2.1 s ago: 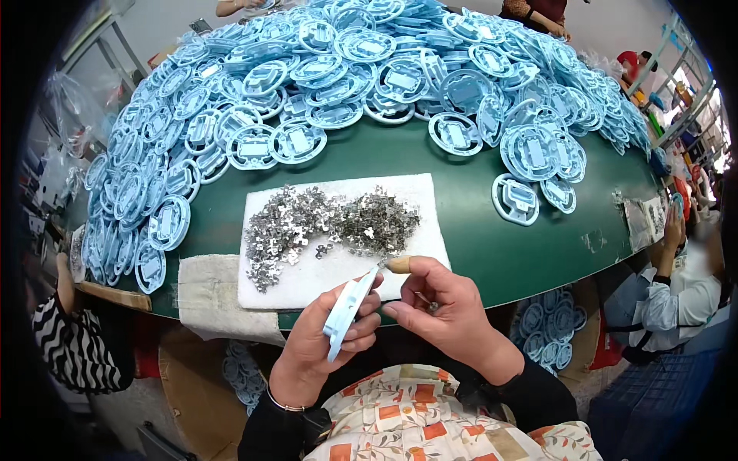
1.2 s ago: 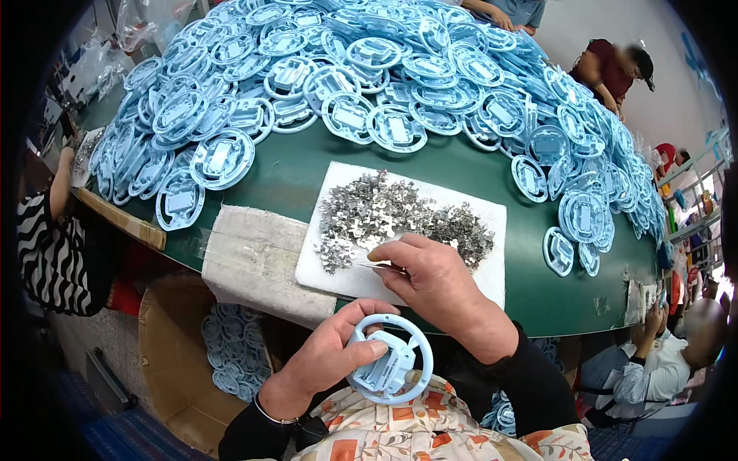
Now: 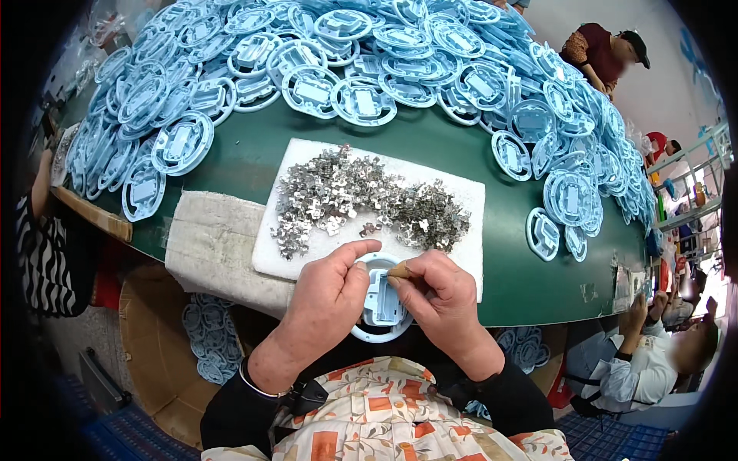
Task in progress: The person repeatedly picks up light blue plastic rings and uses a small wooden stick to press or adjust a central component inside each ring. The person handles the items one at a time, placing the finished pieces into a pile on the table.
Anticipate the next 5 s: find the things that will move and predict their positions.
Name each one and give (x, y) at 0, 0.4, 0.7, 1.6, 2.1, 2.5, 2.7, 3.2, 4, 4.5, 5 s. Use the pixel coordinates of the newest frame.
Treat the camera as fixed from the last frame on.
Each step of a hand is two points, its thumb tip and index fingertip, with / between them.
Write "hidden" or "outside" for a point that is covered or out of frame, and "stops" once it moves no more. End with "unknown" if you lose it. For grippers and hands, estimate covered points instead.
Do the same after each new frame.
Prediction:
light blue plastic ring: (378, 298) (377, 297) (381, 296) (382, 299) (385, 303) (423, 330) (389, 313) (387, 324) hidden hidden hidden
light blue plastic ring: (363, 103) (363, 103) (363, 103) (363, 103) (363, 103) (363, 103) (363, 103) (363, 103) (363, 103) (368, 104) (364, 78)
small thin stick tool: (392, 274) (394, 295) (408, 278) (390, 277) (441, 260) (447, 284) (464, 275) (439, 270) (496, 261) (496, 258) (526, 255)
left hand: (360, 265)/(376, 249) (361, 264)/(376, 249) (360, 263)/(375, 249) (361, 264)/(377, 250) (362, 269)/(385, 255) (398, 310)/(415, 272) (395, 303)/(418, 278) (391, 304)/(427, 302) (165, 329)/(170, 327) (374, 128)/(368, 105) (372, 72)/(363, 78)
right hand: (393, 282)/(399, 273) (398, 291)/(399, 279) (419, 293)/(408, 267) (435, 302)/(410, 278) (435, 285)/(432, 262) (448, 299)/(428, 293) (456, 299)/(437, 286) (416, 306)/(428, 284) (492, 269)/(483, 269) (492, 271)/(484, 271) (516, 267)/(507, 259)

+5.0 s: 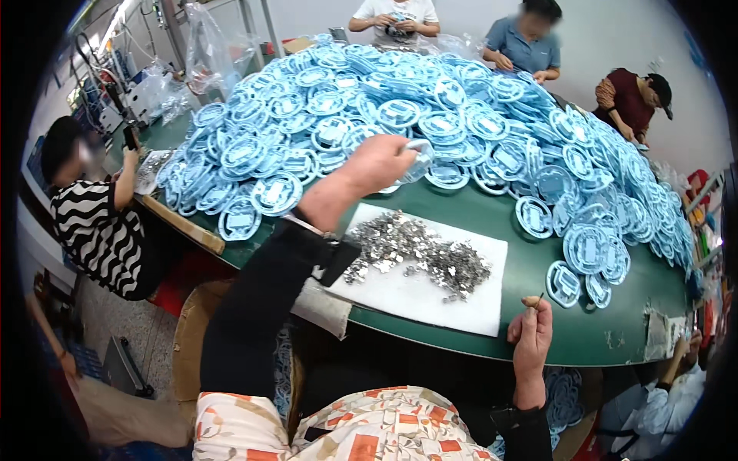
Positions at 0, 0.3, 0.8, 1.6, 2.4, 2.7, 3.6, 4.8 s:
light blue plastic ring: (409, 161) (440, 296) (418, 358) (395, 330) (390, 343) (389, 343) (402, 340) (450, 289)
small thin stick tool: (540, 298) (515, 305) (488, 298) (445, 285) (420, 278) (424, 282) (442, 289) (493, 313)
small metal contact clip: hidden hidden hidden hidden (413, 283) (412, 282) (428, 288) (468, 327)
left hand: (414, 157)/(409, 161) (420, 273)/(437, 275) (419, 337)/(431, 332) (390, 308)/(403, 307) (395, 312)/(403, 321) (395, 312)/(403, 323) (413, 301)/(419, 309) (419, 277)/(426, 272)
right hand: (530, 309)/(523, 303) (504, 311)/(495, 303) (441, 347)/(438, 342) (432, 294)/(430, 284) (429, 285)/(428, 277) (429, 288)/(432, 280) (441, 296)/(440, 285) (473, 328)/(470, 330)

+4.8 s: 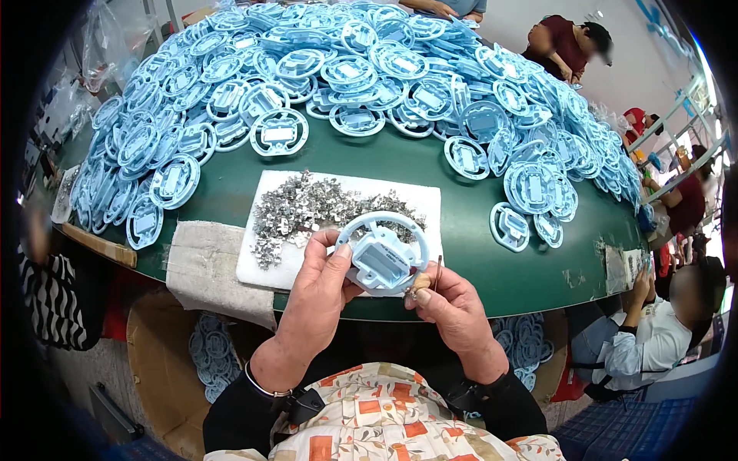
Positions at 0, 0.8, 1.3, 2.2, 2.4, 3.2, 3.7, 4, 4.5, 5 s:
light blue plastic ring: (382, 254) (389, 299) (386, 303) (387, 301) (386, 296) (369, 300) (354, 294) (412, 310) (365, 338) (353, 340)
small thin stick tool: (438, 273) hidden hidden (403, 281) (429, 273) (395, 309) (370, 334) (377, 306) (388, 263) (347, 245)
left hand: (342, 246)/(350, 237) (400, 301)/(386, 264) (393, 304)/(379, 267) (395, 302)/(379, 266) (393, 300)/(378, 261) (365, 276)/(391, 266) (354, 274)/(382, 265) (377, 305)/(379, 276) (356, 307)/(367, 309) (349, 309)/(362, 313)
right hand: (419, 295)/(415, 297) (426, 291)/(428, 285) (417, 294)/(414, 282) (429, 299)/(416, 281) (430, 286)/(425, 269) (429, 294)/(414, 278) (374, 341)/(367, 301) (436, 329)/(433, 324) (388, 272)/(387, 261) (354, 255)/(352, 247)

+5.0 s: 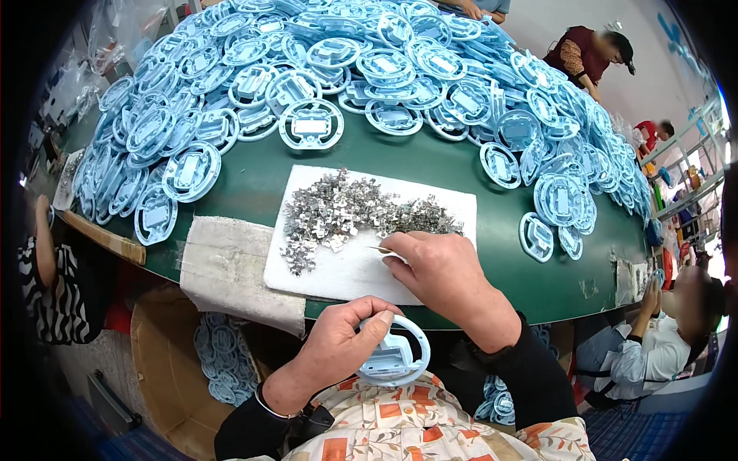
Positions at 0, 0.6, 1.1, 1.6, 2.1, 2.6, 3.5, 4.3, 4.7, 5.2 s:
light blue plastic ring: (390, 349) (374, 340) (394, 337) (411, 329) (410, 312) (410, 310) (413, 314) (395, 323) (387, 330) (377, 355)
small thin stick tool: (385, 250) (388, 267) (421, 258) (454, 267) (483, 275) (449, 295) hidden (487, 302) (433, 283) (367, 257)
small metal contact clip: hidden (378, 270) (398, 288) (418, 280) (456, 291) (437, 301) hidden hidden hidden hidden
left hand: (387, 318)/(398, 321) (364, 282)/(380, 292) (388, 282)/(393, 294) (411, 284)/(405, 298) (412, 292)/(413, 273) (417, 288)/(410, 263) (412, 291)/(407, 267) (394, 298)/(421, 286) (386, 303)/(422, 307) (371, 341)/(376, 308)
right hand: (392, 261)/(391, 252) (391, 278)/(387, 267) (410, 284)/(415, 275) (428, 280)/(418, 280) (461, 294)/(456, 291) (445, 306)/(449, 298) (441, 302)/(453, 286) (450, 312)/(437, 301) (419, 311)/(418, 298) (369, 268)/(370, 255)

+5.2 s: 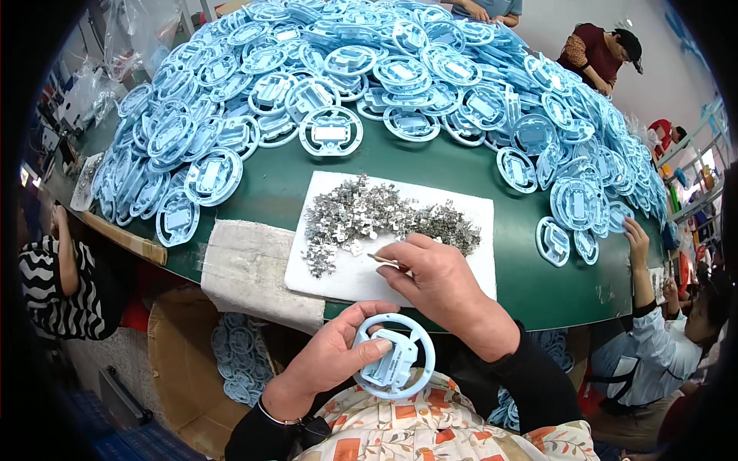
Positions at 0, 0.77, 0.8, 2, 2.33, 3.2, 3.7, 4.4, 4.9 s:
light blue plastic ring: (393, 356) (373, 334) (371, 331) (386, 305) (389, 311) (425, 305) (411, 303) stops
small thin stick tool: (385, 260) (375, 256) (375, 254) (391, 286) (442, 285) (467, 287) (421, 286) stops
left hand: (387, 342)/(394, 310) (359, 333)/(368, 290) (357, 330)/(364, 287) (379, 306)/(370, 266) (383, 311)/(380, 269) (421, 309)/(417, 267) (406, 299)/(401, 267) (409, 304)/(404, 271) (407, 299)/(401, 264)
right hand: (387, 271)/(388, 259) (387, 265)/(389, 257) (389, 264)/(392, 256) (406, 304)/(391, 284) (425, 291)/(422, 273) (471, 307)/(468, 291) (454, 311)/(436, 285) (450, 302)/(438, 292) (452, 300)/(440, 292)

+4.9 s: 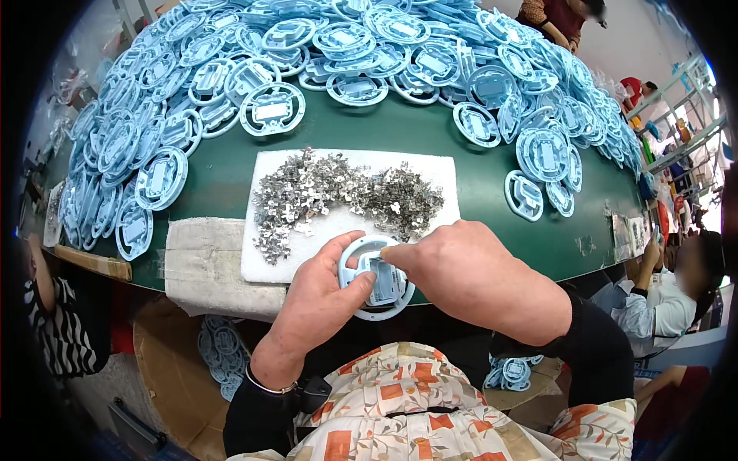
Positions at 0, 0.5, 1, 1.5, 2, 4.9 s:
light blue plastic ring: (376, 278) (403, 287) (371, 289) (369, 307) (368, 313) hidden
small thin stick tool: (379, 258) (397, 255) (417, 252) (437, 257) (418, 257) hidden
left hand: (371, 275)/(360, 238) (383, 284)/(384, 243) (394, 309)/(406, 261) (366, 292)/(406, 280) (364, 307)/(403, 284) unknown
right hand: (417, 271)/(404, 263) (418, 261)/(407, 250) (406, 280)/(408, 259) (406, 288)/(418, 277) (398, 295)/(412, 285) unknown

